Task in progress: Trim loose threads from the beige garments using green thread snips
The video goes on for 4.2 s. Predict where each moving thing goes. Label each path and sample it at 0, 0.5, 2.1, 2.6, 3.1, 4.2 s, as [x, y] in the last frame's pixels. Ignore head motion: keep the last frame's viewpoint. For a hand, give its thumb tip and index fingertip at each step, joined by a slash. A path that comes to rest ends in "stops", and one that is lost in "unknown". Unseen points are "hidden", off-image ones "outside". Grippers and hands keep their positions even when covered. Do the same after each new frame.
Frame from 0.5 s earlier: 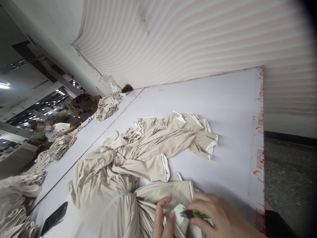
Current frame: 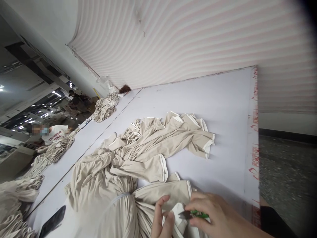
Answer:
green thread snips: [194, 214] [197, 199] [189, 206] [190, 207] [189, 201] [190, 206]
left hand: [171, 209]/[166, 198] [176, 207]/[173, 207] unknown
right hand: [192, 216]/[187, 216] [192, 199]/[190, 200] [186, 210]/[180, 210] [186, 211]/[181, 212] [188, 206]/[183, 204] [185, 212]/[179, 210]

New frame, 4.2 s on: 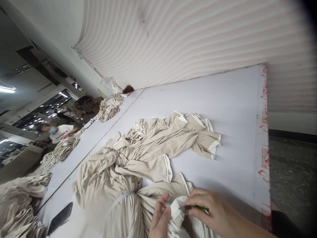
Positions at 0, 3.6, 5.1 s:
green thread snips: [196, 208] outside [198, 209]
tied bundle of beige garments: [147, 213] [145, 233] hidden
left hand: [168, 205]/[168, 195] [169, 230]/outside unknown
right hand: [191, 213]/[185, 212] outside/[184, 235] [197, 211]/[194, 212]

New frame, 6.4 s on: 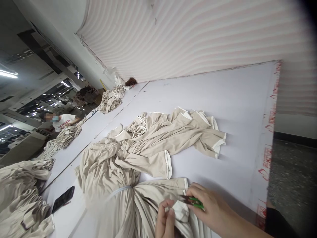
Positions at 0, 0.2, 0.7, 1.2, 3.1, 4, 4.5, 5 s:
green thread snips: [192, 201] [192, 212] [195, 210] [202, 196] [185, 204] [185, 207] [185, 210] [185, 212]
left hand: [171, 205]/[173, 204] [170, 207]/[169, 200] [170, 207]/[168, 198] [153, 205]/[154, 202] unknown
right hand: [193, 204]/[189, 204] [192, 214]/[185, 213] [192, 214]/[187, 214] [194, 194]/[194, 200] [179, 205]/[176, 210] [186, 206]/[180, 206] [184, 212]/[180, 213] [185, 217]/[184, 219]

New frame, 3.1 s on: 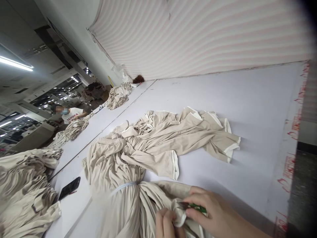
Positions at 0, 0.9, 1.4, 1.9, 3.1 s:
green thread snips: [194, 207] [193, 209] [193, 212] [193, 215] [209, 188]
right hand: [187, 207]/[184, 212] [194, 209]/[188, 207] [192, 214]/[188, 215] [193, 219]/[192, 221] [207, 187]/[210, 195]

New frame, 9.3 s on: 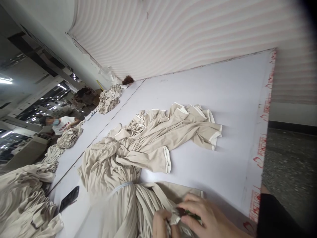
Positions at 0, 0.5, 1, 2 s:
green thread snips: [188, 214] [191, 215] [188, 201] [190, 210]
right hand: [188, 218]/[181, 219] [186, 216]/[180, 221] [188, 204]/[184, 205] [185, 213]/[182, 216]

